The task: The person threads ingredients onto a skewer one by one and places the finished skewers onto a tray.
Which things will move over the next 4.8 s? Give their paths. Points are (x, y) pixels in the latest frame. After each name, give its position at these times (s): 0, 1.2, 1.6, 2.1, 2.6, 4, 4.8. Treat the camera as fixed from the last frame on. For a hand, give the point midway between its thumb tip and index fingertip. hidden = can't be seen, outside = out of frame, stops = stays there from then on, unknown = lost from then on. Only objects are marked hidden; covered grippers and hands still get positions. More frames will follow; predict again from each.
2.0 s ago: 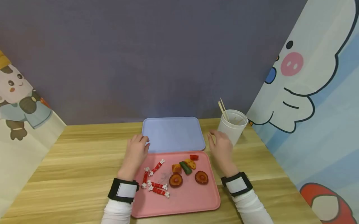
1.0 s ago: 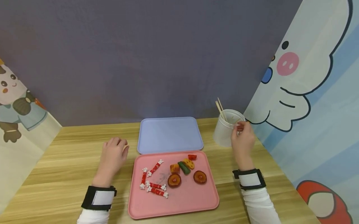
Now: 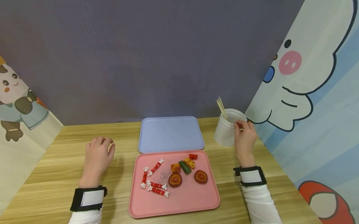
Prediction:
wooden skewer: hidden (236, 123) (237, 122) (239, 121) (243, 121) (223, 127) (196, 137)
left hand: (112, 146) (124, 143) (134, 139) (142, 137) (148, 136) (175, 135) (187, 142)
right hand: (239, 123) (243, 120) (246, 119) (253, 117) (262, 117) (238, 122) (210, 131)

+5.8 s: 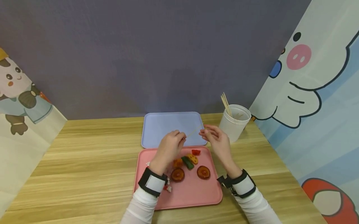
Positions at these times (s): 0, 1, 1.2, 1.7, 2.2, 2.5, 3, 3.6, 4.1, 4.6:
wooden skewer: (189, 135) (183, 131) (184, 132) (184, 131) (186, 131) (189, 132) (201, 130) (208, 130) stops
left hand: (187, 140) (188, 135) (188, 135) (190, 136) (192, 136) (197, 142) (203, 155) (208, 172) (207, 175) (206, 176)
right hand: (206, 129) (205, 144) (203, 146) (204, 150) (205, 149) (209, 147) (221, 145) (228, 145) stops

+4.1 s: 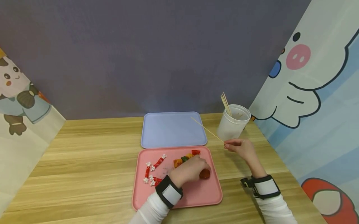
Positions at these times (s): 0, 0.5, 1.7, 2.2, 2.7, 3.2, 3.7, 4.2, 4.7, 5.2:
wooden skewer: (209, 131) (208, 130) (208, 128) (205, 129) (203, 130) (200, 131) (196, 135) stops
round brown toy mushroom: (205, 174) (204, 174) (189, 151) (180, 140) (173, 129) (166, 123) (167, 122) (169, 124) stops
left hand: (207, 175) (206, 176) (192, 154) (186, 142) (176, 129) (169, 123) (168, 122) (171, 124) stops
right hand: (228, 145) (228, 144) (229, 143) (227, 144) (226, 145) (224, 147) (224, 148) (224, 148) (223, 149) (221, 148)

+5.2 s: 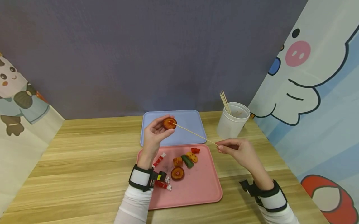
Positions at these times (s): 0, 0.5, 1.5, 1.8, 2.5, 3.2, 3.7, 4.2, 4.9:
wooden skewer: (195, 134) (192, 133) (190, 132) (190, 131) (190, 132) (191, 132) (198, 133) (205, 134) (212, 136)
round brown toy mushroom: (170, 124) (172, 124) (194, 137) (198, 140) (201, 142) (201, 142) (209, 142) (215, 143) (221, 144)
left hand: (172, 124) (173, 124) (197, 138) (202, 141) (204, 143) (204, 143) (196, 145) (193, 150) (192, 157)
right hand: (219, 146) (218, 147) (212, 150) (211, 150) (211, 150) (212, 149) (219, 149) (226, 149) (232, 149)

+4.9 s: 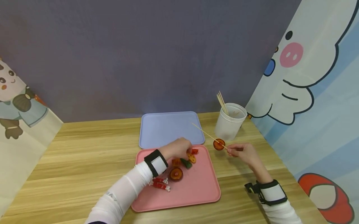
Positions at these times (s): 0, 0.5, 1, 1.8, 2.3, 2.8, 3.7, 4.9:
wooden skewer: (210, 136) (211, 137) (212, 137) (204, 133) (200, 130) (196, 126) (191, 131) (192, 132)
round brown toy mushroom: (219, 144) (220, 145) (220, 145) (213, 141) (210, 138) (206, 135) (204, 139) (204, 139)
yellow toy lotus root slice: (192, 158) (193, 159) (193, 159) (179, 136) (172, 124) (167, 118) (166, 114) (169, 118)
left hand: (190, 158) (191, 157) (190, 157) (179, 138) (173, 125) (167, 119) (162, 115) (168, 117)
right hand: (230, 150) (231, 150) (231, 150) (225, 146) (221, 143) (218, 140) (216, 144) (216, 144)

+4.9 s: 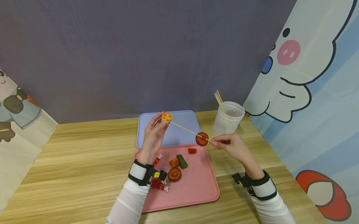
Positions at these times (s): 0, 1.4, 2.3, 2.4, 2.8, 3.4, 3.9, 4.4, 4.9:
wooden skewer: (190, 131) (188, 132) (188, 131) (188, 131) (188, 131) (188, 132) (191, 131) (203, 132) (209, 134)
round brown toy mushroom: (202, 139) (201, 140) (200, 140) (200, 140) (200, 141) (201, 142) (203, 140) (214, 142) (219, 143)
yellow toy lotus root slice: (167, 118) (181, 125) (189, 130) (190, 130) (193, 132) (194, 133) (196, 133) (208, 134) (214, 136)
left hand: (165, 117) (180, 125) (189, 129) (190, 130) (192, 132) (193, 133) (193, 135) (195, 147) (196, 152)
right hand: (214, 143) (213, 145) (211, 146) (211, 146) (212, 146) (212, 146) (214, 145) (225, 145) (230, 147)

